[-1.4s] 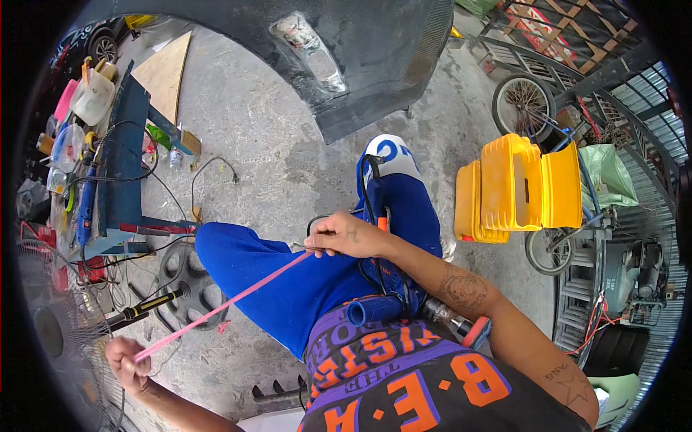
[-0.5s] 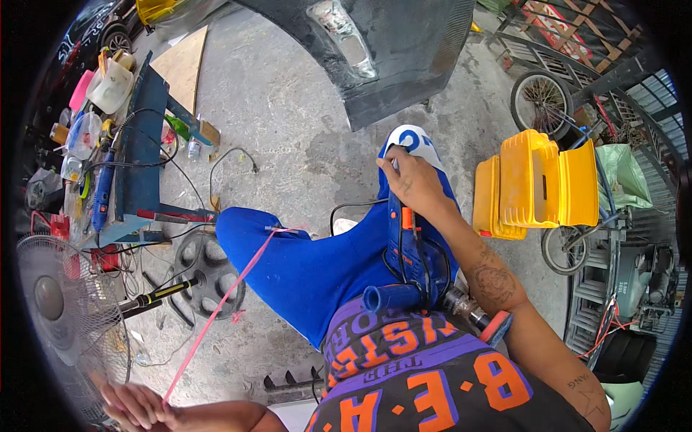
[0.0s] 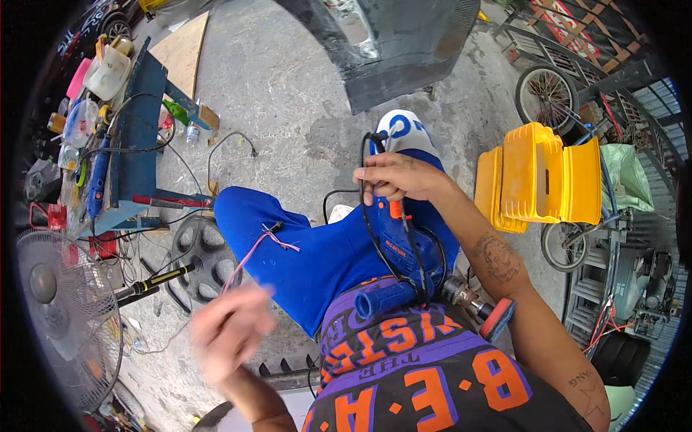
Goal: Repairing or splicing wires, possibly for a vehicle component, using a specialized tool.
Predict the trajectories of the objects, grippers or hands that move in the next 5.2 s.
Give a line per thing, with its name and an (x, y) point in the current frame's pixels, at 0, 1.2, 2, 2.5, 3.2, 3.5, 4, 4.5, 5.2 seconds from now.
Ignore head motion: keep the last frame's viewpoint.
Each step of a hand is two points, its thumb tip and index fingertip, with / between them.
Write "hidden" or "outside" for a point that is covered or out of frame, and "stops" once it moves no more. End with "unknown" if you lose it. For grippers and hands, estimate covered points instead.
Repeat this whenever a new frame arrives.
blue electric drill with polishing pad: (407, 246) (392, 239) (377, 238) (382, 233) (381, 239) stops
pink string with chuck key: (244, 261) (250, 272) (242, 271) (253, 261) (328, 194) (342, 199) (359, 197) (349, 188) (329, 206)
left hand: (240, 325)/(248, 307) (366, 228)/(368, 234) (316, 220)/(312, 212) (343, 199)/(330, 197) (307, 206)/(309, 207) (320, 205)/(319, 198) (333, 198)/(332, 192) (331, 195)/(332, 192) (319, 203)/(322, 199)
right hand: (356, 173)/(357, 185) (350, 188)/(344, 181) (342, 193)/(338, 203) (348, 195)/(352, 199) (370, 168)/(369, 174) (364, 173)/(363, 179) (387, 152)/(375, 181) (357, 199)/(351, 200) (346, 187)/(345, 190)

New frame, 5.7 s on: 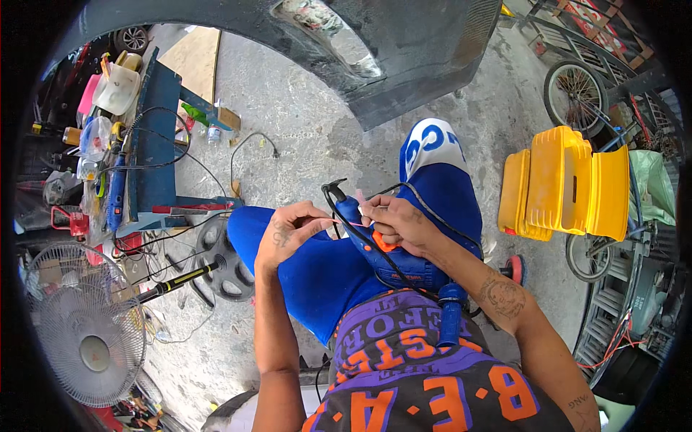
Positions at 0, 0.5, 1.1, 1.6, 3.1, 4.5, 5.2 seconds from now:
pink string with chuck key: (348, 222) (351, 221) (348, 219) (348, 224) (365, 202) (356, 200) (368, 193)
left hand: (328, 223)/(329, 218) (335, 220)/(334, 213) (331, 221)/(330, 220) (328, 190)/(340, 183) (357, 205)/(355, 199) (350, 177)/(360, 175) (364, 178)/(368, 176)
right hand: (366, 207)/(365, 214) (362, 205)/(363, 212) (364, 200)/(366, 208) (358, 205)/(362, 222) (362, 202)/(355, 208) (365, 200)/(367, 199) (361, 201)/(359, 196)

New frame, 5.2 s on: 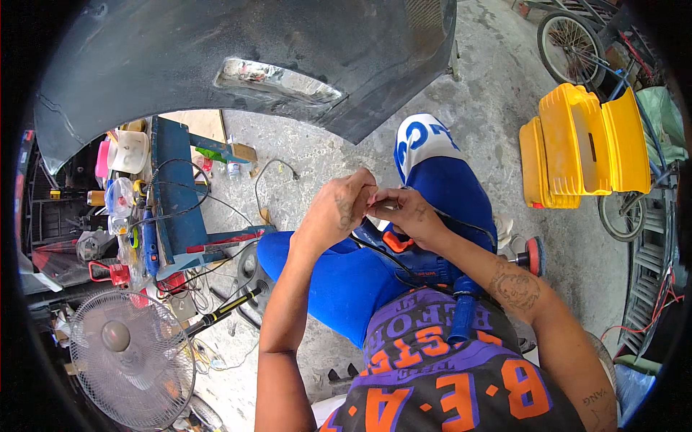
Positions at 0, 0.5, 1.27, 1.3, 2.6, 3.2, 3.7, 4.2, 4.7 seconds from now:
pink string with chuck key: (373, 203) (372, 201) (369, 217) (369, 217) (373, 217) (376, 211) (378, 215) (379, 215) (372, 218)
left hand: (365, 190)/(368, 188) (360, 190)/(368, 188) (363, 197)/(364, 193) (363, 197)/(363, 193) (368, 225)/(367, 222) (363, 220)/(364, 206) (372, 210)/(372, 202) (365, 227)/(367, 223) (366, 214)/(368, 212)
right hand: (369, 212)/(368, 207) (370, 215)/(375, 204) (372, 228)/(376, 218) (373, 229)/(376, 219) (375, 211)/(382, 219) (374, 216)/(377, 217) (377, 209)/(381, 215) (382, 212)/(387, 220) (382, 220)/(385, 215)

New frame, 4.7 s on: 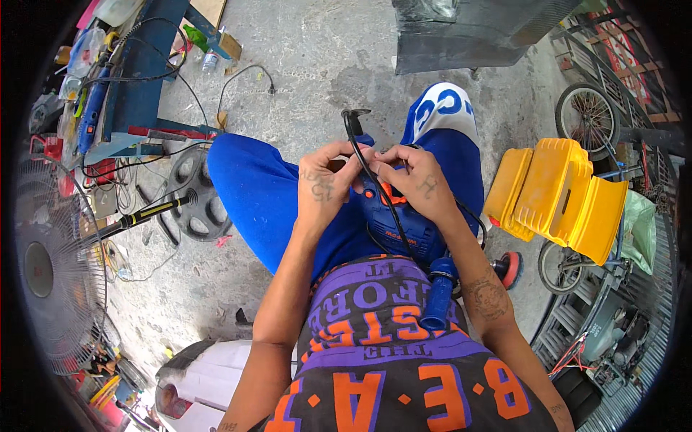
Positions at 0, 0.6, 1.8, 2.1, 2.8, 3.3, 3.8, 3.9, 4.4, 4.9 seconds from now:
pink string with chuck key: (369, 160) (372, 162) (378, 166) (376, 165) (379, 159) (380, 154) (382, 151) (380, 151) (380, 148) (387, 155)
left hand: (369, 152)/(369, 151) (365, 153)/(368, 150) (375, 148)/(375, 142) (375, 144)/(375, 138) (380, 138)/(379, 128) (377, 132)/(379, 125) (386, 128)/(384, 122) (384, 128)/(382, 123) (370, 148)/(368, 145) (380, 164)/(380, 151)
right hand: (377, 167)/(380, 163) (385, 168)/(389, 162) (385, 167)/(387, 156) (387, 173)/(387, 158) (388, 159)/(391, 150) (396, 152)/(402, 149) (396, 154)/(395, 145) (393, 156)/(394, 146) (393, 145)/(401, 154) (398, 149)/(391, 156)

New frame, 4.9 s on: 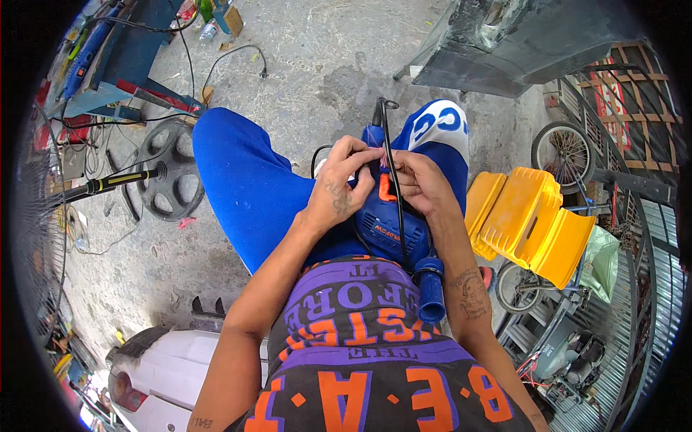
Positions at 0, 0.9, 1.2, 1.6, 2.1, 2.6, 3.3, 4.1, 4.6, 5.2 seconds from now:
pink string with chuck key: (384, 158) (381, 155) (378, 155) (378, 155) (382, 155) (383, 155) (380, 149) (377, 152) (372, 152) (367, 149)
left hand: (377, 166)/(380, 152) (378, 157)/(373, 152) (377, 157)/(368, 157) (371, 155)/(372, 150) (368, 153)/(367, 149) (358, 157)/(363, 158) (372, 163)/(379, 151) (366, 158)/(369, 149) (358, 151)/(350, 153) (353, 149)/(343, 152)
right hand: (393, 154)/(386, 160) (389, 154)/(392, 154) (387, 155)/(387, 156) (384, 156)/(380, 153) (400, 146)/(396, 148) (402, 140)/(400, 142) (399, 141)/(403, 138) (394, 146)/(407, 145) (383, 154)/(382, 152) (381, 153)/(377, 152)

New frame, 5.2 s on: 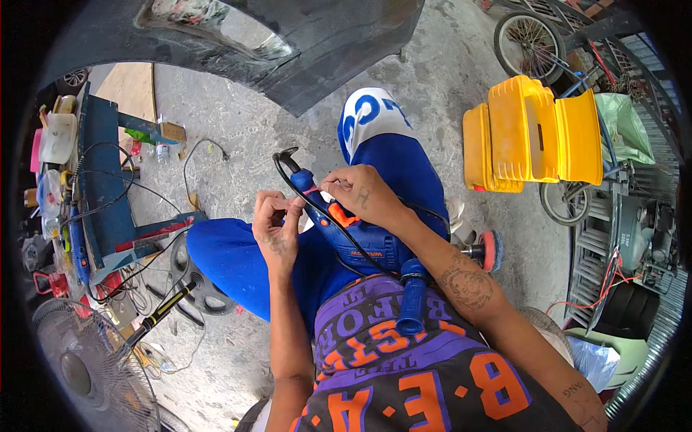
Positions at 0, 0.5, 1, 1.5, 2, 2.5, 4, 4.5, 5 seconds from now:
pink string with chuck key: (313, 190) (321, 190) (326, 177) (324, 177) (329, 174) (326, 178) (319, 179) stops
left hand: (299, 199)/(295, 206) (303, 188)/(310, 176) (320, 184)/(321, 176) (324, 191)/(313, 174) (333, 178)/(324, 159) (312, 185)/(306, 189) (309, 188)/(321, 174) (308, 190)/(312, 178) (310, 187)/(312, 179)
right hand: (326, 185)/(326, 184) (330, 186)/(333, 190) (347, 166)/(341, 167) (345, 165)/(343, 166) (343, 168)/(343, 170) (339, 171)/(341, 175) (320, 186)/(322, 180) stops

